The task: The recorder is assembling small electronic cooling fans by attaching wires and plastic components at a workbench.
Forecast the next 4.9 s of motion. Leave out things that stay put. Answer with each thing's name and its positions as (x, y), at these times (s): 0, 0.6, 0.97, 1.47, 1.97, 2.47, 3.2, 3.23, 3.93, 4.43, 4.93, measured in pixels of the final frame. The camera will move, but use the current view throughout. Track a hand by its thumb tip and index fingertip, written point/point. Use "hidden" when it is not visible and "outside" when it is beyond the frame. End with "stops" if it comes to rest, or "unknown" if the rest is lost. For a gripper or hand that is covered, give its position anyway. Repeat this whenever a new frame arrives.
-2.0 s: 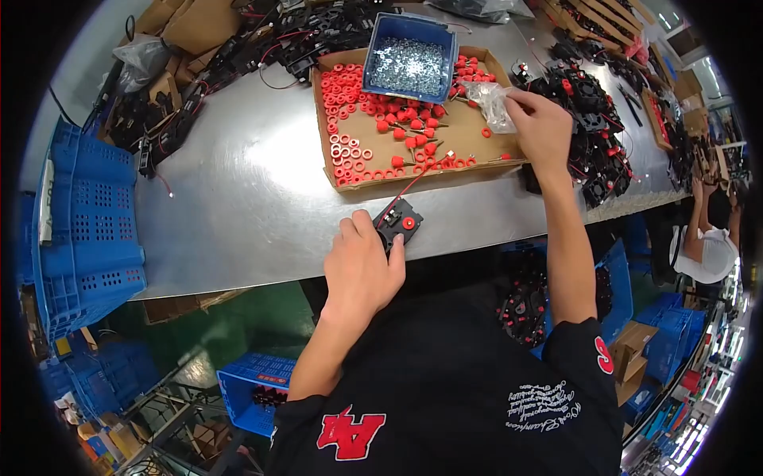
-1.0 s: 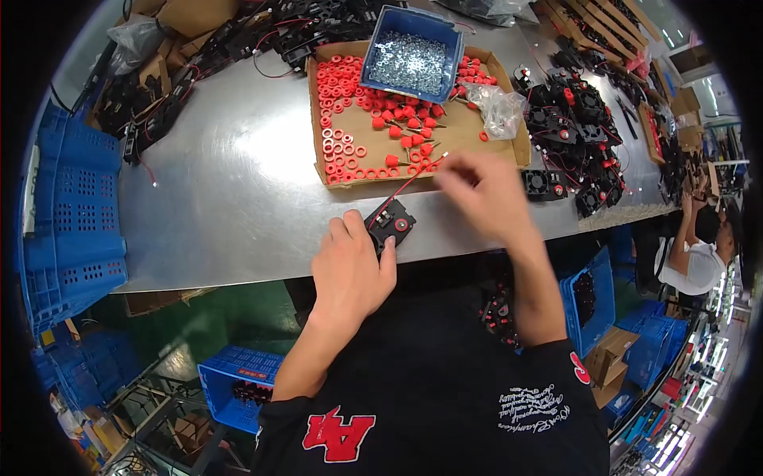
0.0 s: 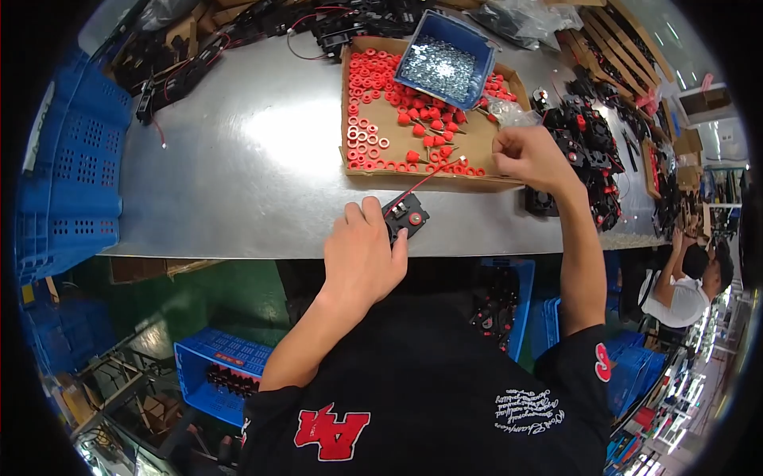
black fan assembly with red knob: (404, 220) (399, 219) (399, 219) (401, 218) (404, 220) (405, 217) (401, 246) (401, 246) (422, 266) (451, 264) hidden
left hand: (400, 234)/(371, 217) (399, 236)/(371, 218) (400, 235)/(372, 220) (402, 234)/(375, 220) (404, 235)/(375, 219) (404, 234)/(376, 219) (396, 246)/(397, 243) (397, 247)/(397, 245) (419, 275)/(412, 269) (436, 280)/(428, 259) (410, 245)/(403, 238)
right hand: (499, 163)/(497, 160) (424, 218)/(421, 214) (418, 215)/(415, 215) (424, 224)/(423, 211) (428, 231)/(424, 210) (429, 232)/(433, 211) (428, 246)/(433, 217) (430, 248)/(435, 219) (448, 274)/(451, 251) (451, 279)/(449, 245) (632, 141)/(629, 146)

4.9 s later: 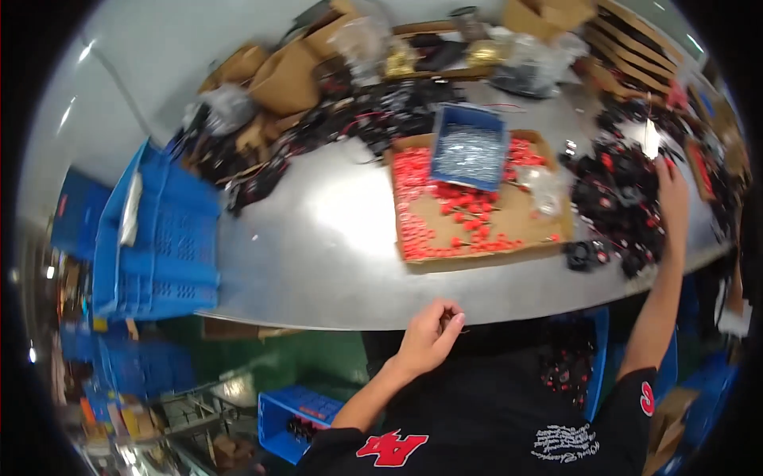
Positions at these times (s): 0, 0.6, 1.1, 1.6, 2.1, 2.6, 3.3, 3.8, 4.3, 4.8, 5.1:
black fan assembly with red wire: hidden (250, 194) (224, 216) (403, 293) (430, 308) (432, 296) (398, 322) (387, 317) (364, 324) (375, 322) (384, 322)
red knob with metal shaft: hidden hidden hidden hidden hidden hidden (485, 217) (408, 306) (382, 308) (397, 312) (407, 314)
left hand: (459, 317)/(454, 311) (248, 211)/(239, 186) (240, 210)/(232, 215) (393, 295)/(388, 281) (398, 297)/(404, 293) (450, 312)/(425, 280) (409, 323)/(410, 302) (399, 309)/(400, 296) (387, 314)/(373, 303) (398, 316)/(391, 305) (407, 318)/(399, 305)
right hand: (657, 156)/(658, 160) (516, 278)/(535, 253) (512, 275)/(523, 254) (448, 319)/(443, 293) (467, 315)/(464, 300) (433, 343)/(435, 337) (481, 231)/(486, 218) (416, 307)/(414, 295) (419, 216)/(428, 213) (422, 309)/(415, 298) (421, 317)/(414, 304)

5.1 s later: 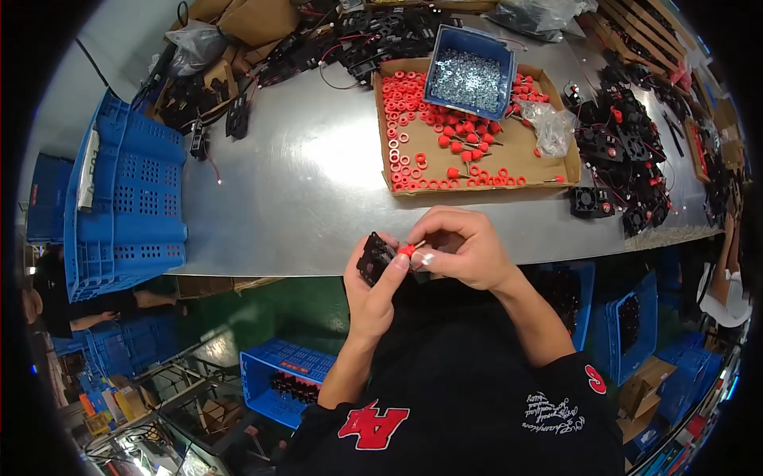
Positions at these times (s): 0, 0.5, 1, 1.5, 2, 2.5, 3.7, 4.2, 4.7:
black fan assembly with red wire: (377, 262) (418, 267) (415, 264) (422, 274) (428, 254) (443, 237) (454, 230) (431, 231) (440, 235)
red knob with metal shaft: (404, 252) (465, 216) (435, 254) (431, 253) (438, 244) (452, 228) (461, 226) (441, 226) (452, 230)
red plastic ring: (410, 250) (468, 212) (430, 254) (428, 251) hidden hidden hidden hidden hidden
left hand: (404, 257)/(395, 241) (430, 266)/(430, 238) (433, 291)/(427, 246) (425, 267)/(429, 240) (444, 266)/(419, 235) (455, 246)/(430, 220) (460, 246)/(437, 218) (443, 243)/(421, 214) (455, 249)/(431, 221)
right hand: (422, 256)/(413, 241) (467, 227)/(459, 208) (439, 264)/(435, 246) (441, 261)/(439, 239) (457, 255)/(454, 238) (465, 241)/(482, 197) (523, 173)/(526, 167) (504, 164)/(498, 155) (465, 236)/(460, 220)

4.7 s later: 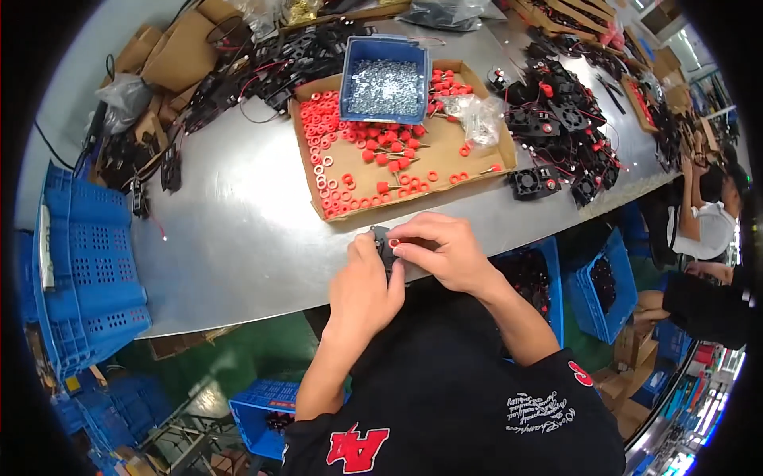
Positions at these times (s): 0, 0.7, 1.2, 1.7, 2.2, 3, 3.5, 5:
right hand: (406, 247)/(398, 232) (460, 157)/(461, 150) (484, 119)/(486, 120) (417, 226)/(411, 218) (400, 233)/(397, 223) (407, 78)/(407, 77) (409, 241)/(403, 234) (412, 245)/(405, 233)

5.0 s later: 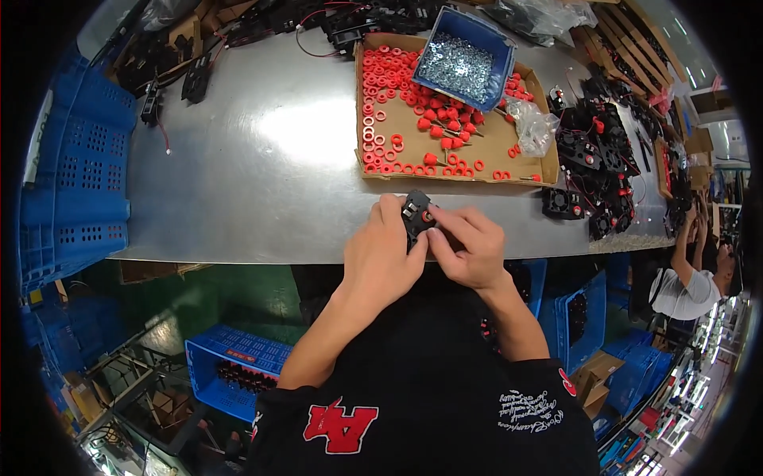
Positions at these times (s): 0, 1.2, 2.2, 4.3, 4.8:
black fan assembly with red wire: (416, 218) (410, 253) (601, 187) hidden hidden
black fan assembly with red wire: (197, 79) (197, 79) (197, 79) (386, 258) (388, 256)
red knob with metal shaft: (427, 217) (431, 238) hidden hidden hidden
red knob with metal shaft: hidden hidden hidden (454, 143) (411, 248)
red plastic ring: (427, 217) (416, 235) hidden hidden hidden
left hand: (425, 234)/(401, 207) (402, 243)/(403, 223) (349, 195)/(347, 191) (397, 271)/(395, 241) (401, 248)/(402, 227)
right hand: (441, 228)/(440, 214) (421, 279)/(447, 205) (601, 180)/(621, 176) (454, 148)/(458, 136) (412, 255)/(415, 237)

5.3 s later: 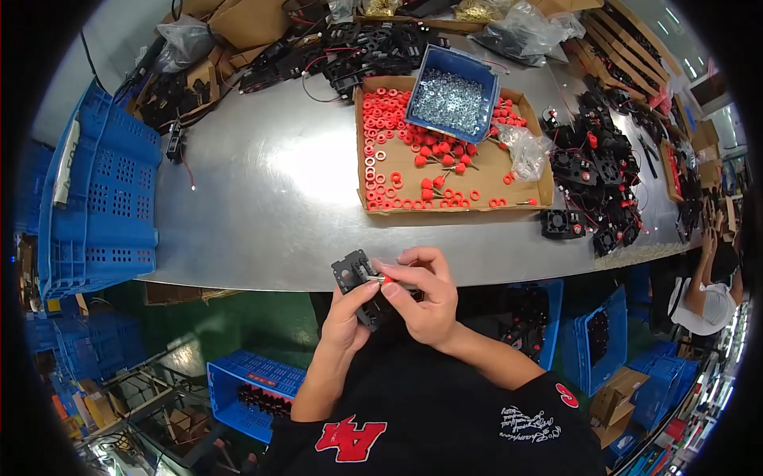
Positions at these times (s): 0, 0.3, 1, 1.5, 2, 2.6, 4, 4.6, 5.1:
black fan assembly with red wire: (360, 287) (330, 290) (340, 286) (369, 281) (394, 282) (418, 283) (442, 262) (444, 254) (442, 256)
red knob with metal shaft: (386, 281) (354, 278) (371, 276) (393, 278) (411, 273) (435, 259) (427, 260) (432, 257) (438, 254)
red plastic ring: hidden hidden (399, 257) (402, 275) (416, 271) (432, 263) hidden hidden hidden
left hand: (372, 280)/(374, 261) (348, 278)/(348, 260) (376, 283)/(360, 257) (397, 282)/(384, 259) (403, 274)/(407, 262) (403, 273)/(422, 269) (427, 274)/(407, 249) (434, 268)/(413, 253) (436, 267)/(416, 254)
right hand: (392, 285)/(388, 266) (385, 188)/(383, 170) (405, 263)/(397, 247) (413, 281)/(404, 264) (424, 276)/(417, 259) (442, 266)/(434, 247) (442, 268)/(452, 236) (478, 220)/(479, 208) (447, 187)/(453, 180)

